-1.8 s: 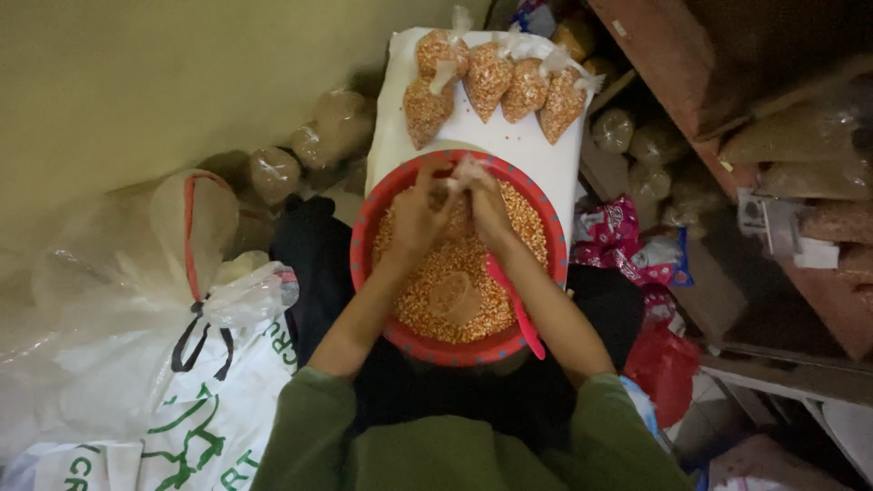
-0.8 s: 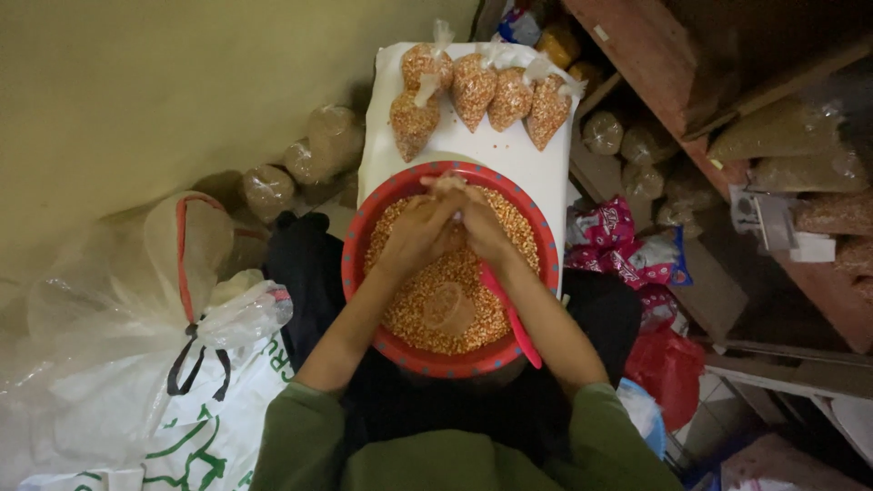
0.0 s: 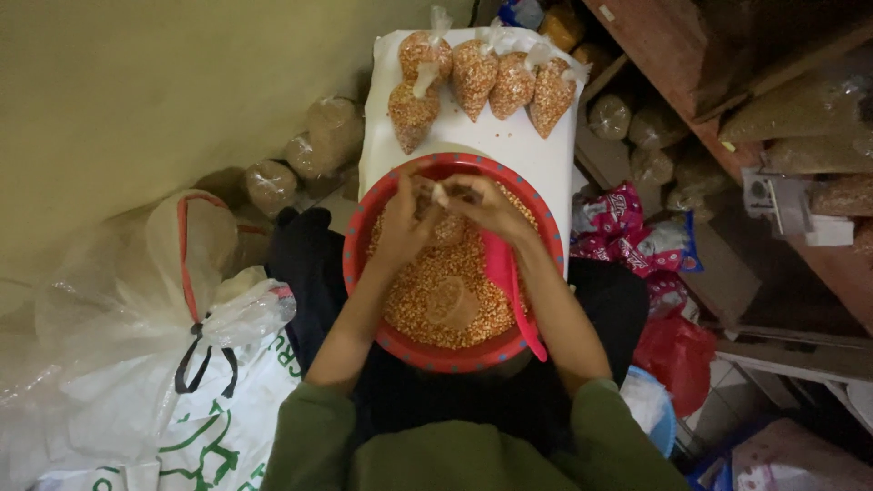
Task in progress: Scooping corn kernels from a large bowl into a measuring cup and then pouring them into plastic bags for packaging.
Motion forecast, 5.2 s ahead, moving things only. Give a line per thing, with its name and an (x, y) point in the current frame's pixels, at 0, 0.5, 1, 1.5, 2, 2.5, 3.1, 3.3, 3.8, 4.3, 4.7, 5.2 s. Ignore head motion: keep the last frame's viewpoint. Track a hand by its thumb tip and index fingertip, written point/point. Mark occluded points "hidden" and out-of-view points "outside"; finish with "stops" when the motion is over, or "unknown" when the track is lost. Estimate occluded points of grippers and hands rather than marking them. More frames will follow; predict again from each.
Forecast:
knotted bag of corn kernels: (446, 225) (442, 226) (440, 222) (435, 224) (438, 222) (437, 225) (443, 227) (447, 227) (445, 229) (436, 218) (446, 205) (465, 155)
left hand: (441, 196)/(423, 165) (439, 196)/(410, 150) (441, 191)/(435, 174) (433, 196)/(434, 172) (434, 191)/(434, 183) (434, 197)/(444, 189) (445, 197)/(443, 185) (453, 203)/(452, 192) (453, 207)/(448, 200) (427, 190)/(427, 194) (407, 174)/(427, 169) (372, 158)/(383, 158)
right hand: (437, 206)/(434, 190) (429, 196)/(428, 192) (454, 193)/(449, 185) (438, 207)/(445, 201) (446, 198)/(438, 195) (451, 195)/(443, 189) (450, 192)/(453, 189) (451, 189)/(453, 191) (455, 190)/(456, 186) (411, 255)/(419, 195) (434, 222)/(449, 187) (461, 153)/(480, 133)

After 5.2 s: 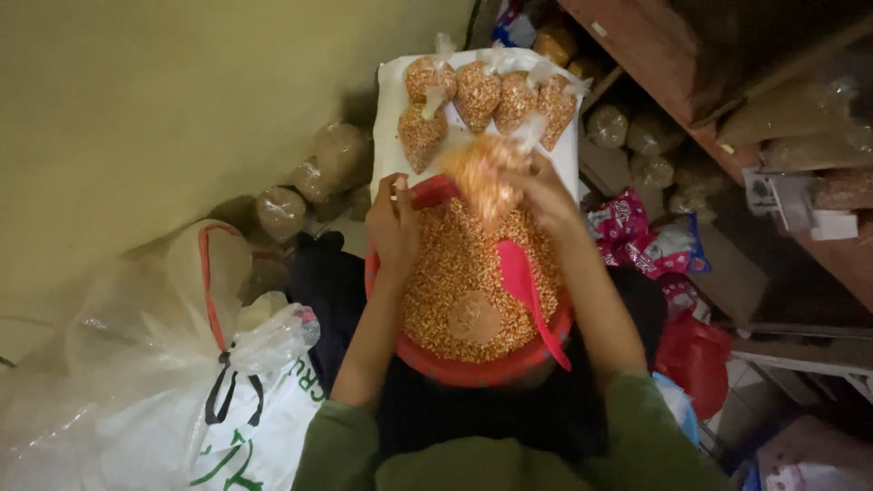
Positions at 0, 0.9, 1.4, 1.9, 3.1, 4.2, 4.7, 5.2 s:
knotted bag of corn kernels: (487, 175) (472, 135) stops
clear plastic measuring cup: (475, 319) (476, 317) (456, 242) (430, 227) (452, 237) stops
pink plastic scoop: (525, 292) (525, 292) (539, 270) (507, 283) (525, 256) (506, 242) (522, 249) (514, 245)
left hand: (402, 182)/(410, 182) (482, 332)/(484, 266) (495, 262)/(484, 221) (484, 226)/(434, 190) (479, 252)/(462, 208) (488, 255)/(466, 195) (477, 253)/(457, 196) (477, 257)/(460, 194)
right hand: (486, 174)/(502, 153) (513, 206)/(531, 193) (554, 286)/(550, 271) (520, 299)/(524, 298) (533, 277)/(526, 259) (524, 268)/(526, 239) (531, 267)/(523, 258) (525, 267)/(524, 242)

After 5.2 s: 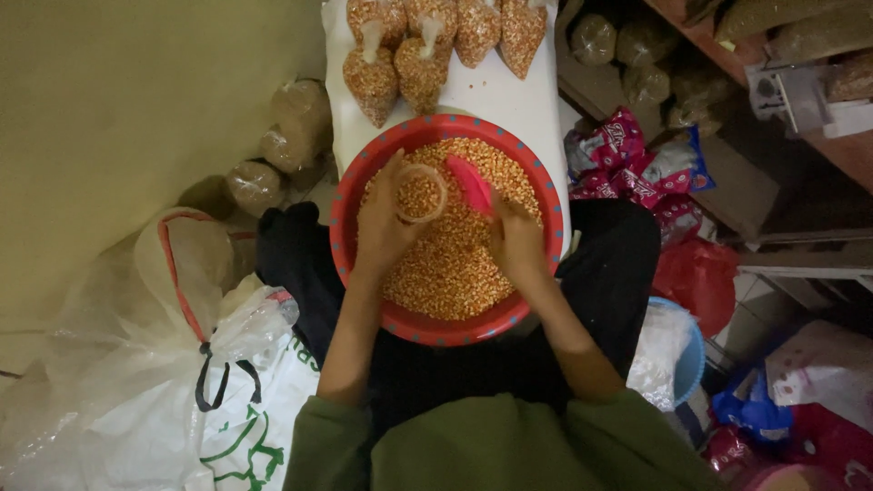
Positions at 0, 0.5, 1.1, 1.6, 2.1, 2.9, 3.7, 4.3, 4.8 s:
pink plastic scoop: (480, 196) (462, 196) (482, 192) (476, 199) (481, 180) (488, 186) (465, 205) stops
left hand: (436, 217)/(403, 150) (442, 215)/(403, 150) (441, 217)/(406, 151) (443, 217)/(398, 151) (446, 217)/(400, 149) (438, 218)/(391, 147) (447, 213)/(400, 159) (451, 213)/(402, 156) (442, 222)/(446, 220)
right hand: (492, 220)/(489, 192) (478, 225)/(481, 190) (492, 222)/(485, 193) (490, 218)/(483, 199) (491, 213)/(492, 185) (508, 212)/(508, 182) (495, 377)/(490, 361) (505, 327)/(503, 308) (539, 298)/(537, 303)

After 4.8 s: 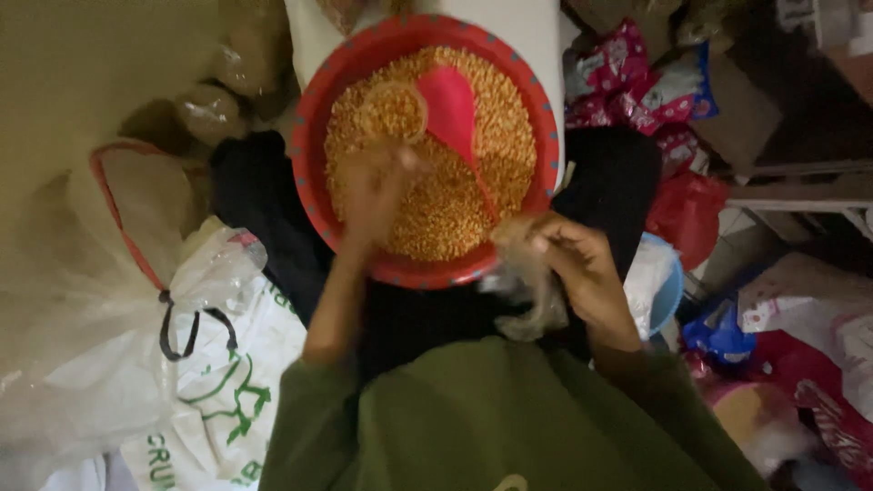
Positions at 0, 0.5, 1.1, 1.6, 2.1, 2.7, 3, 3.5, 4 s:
clear plastic bag: (528, 277) (494, 208) (519, 159) (499, 142) (515, 159) (553, 231) (476, 148) (466, 169) (402, 211)
left hand: (416, 157)/(422, 154) (449, 219)/(444, 190) (401, 186)/(397, 186) (462, 231)/(437, 228) (447, 236)/(439, 234) (430, 210)/(425, 217) (432, 205)/(427, 209) (402, 212)/(397, 218) (354, 258)/(341, 239)
right hand: (529, 245)/(527, 250) (600, 188)/(557, 143) (640, 139)/(681, 124) (491, 191)/(493, 174) (515, 138)/(508, 131) (494, 212)/(495, 188) (444, 237)/(473, 198) (504, 187)/(499, 179) (434, 260)/(444, 244)

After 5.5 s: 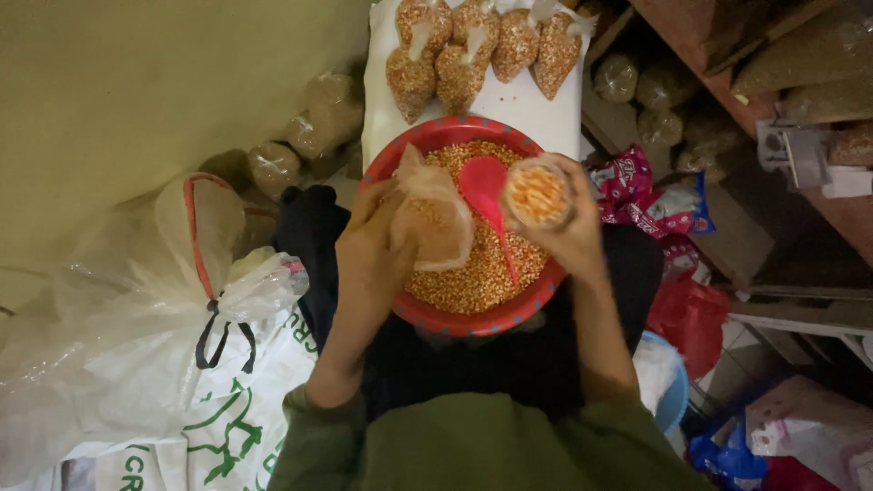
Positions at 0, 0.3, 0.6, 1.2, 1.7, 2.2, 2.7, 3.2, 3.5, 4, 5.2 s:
clear plastic measuring cup: (537, 194) (540, 268) (511, 258) (519, 238) (525, 235) (521, 224) (500, 206) (480, 188) (476, 185) (517, 170) (491, 245)
clear plastic bag: (431, 211) (467, 207) (459, 192) (460, 191) (457, 191) (452, 192) (444, 190) (447, 187) (442, 185) (445, 171) (449, 143)
left hand: (408, 226)/(406, 192) (453, 235)/(460, 195) (467, 244)/(477, 203) (485, 262)/(494, 213) (487, 258)/(496, 209) (481, 245)/(490, 199) (461, 228)/(468, 175) (450, 222)/(454, 158) (448, 217)/(449, 150) (450, 192)/(448, 129) (512, 270)/(446, 198)
right hand: (502, 232)/(545, 162) (519, 313)/(543, 228) (496, 298)/(509, 228) (510, 273)/(522, 213) (521, 269)/(539, 205) (519, 254)/(530, 190) (503, 232)/(514, 175) (491, 219)/(505, 140) (486, 211)/(482, 161) (498, 201)/(542, 131) (486, 264)/(516, 222)

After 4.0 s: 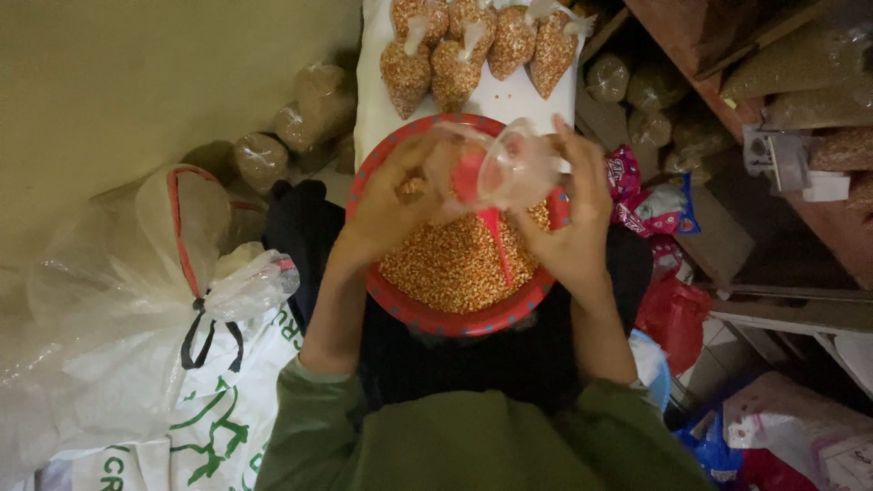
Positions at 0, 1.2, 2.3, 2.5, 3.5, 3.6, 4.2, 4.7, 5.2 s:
clear plastic measuring cup: (520, 169) (488, 244) (455, 230) stops
pink plastic scoop: (484, 205) (484, 205) (520, 218) (532, 215) (521, 222) (531, 214) (529, 219) (511, 219) (529, 205)
clear plastic bag: (443, 168) (447, 139) stops
left hand: (451, 190)/(449, 126) (510, 269)/(443, 196) (463, 244)/(441, 204) (465, 249)/(445, 203) (478, 247)/(450, 190) (475, 246)/(448, 192) stops
right hand: (500, 200)/(547, 131) (482, 262)/(512, 221) (534, 247)/(537, 258) (552, 251)/(547, 254) (545, 263)/(542, 246) (548, 257)/(548, 240) (544, 253)/(542, 239) (525, 245)/(525, 244) (540, 248)/(543, 229)

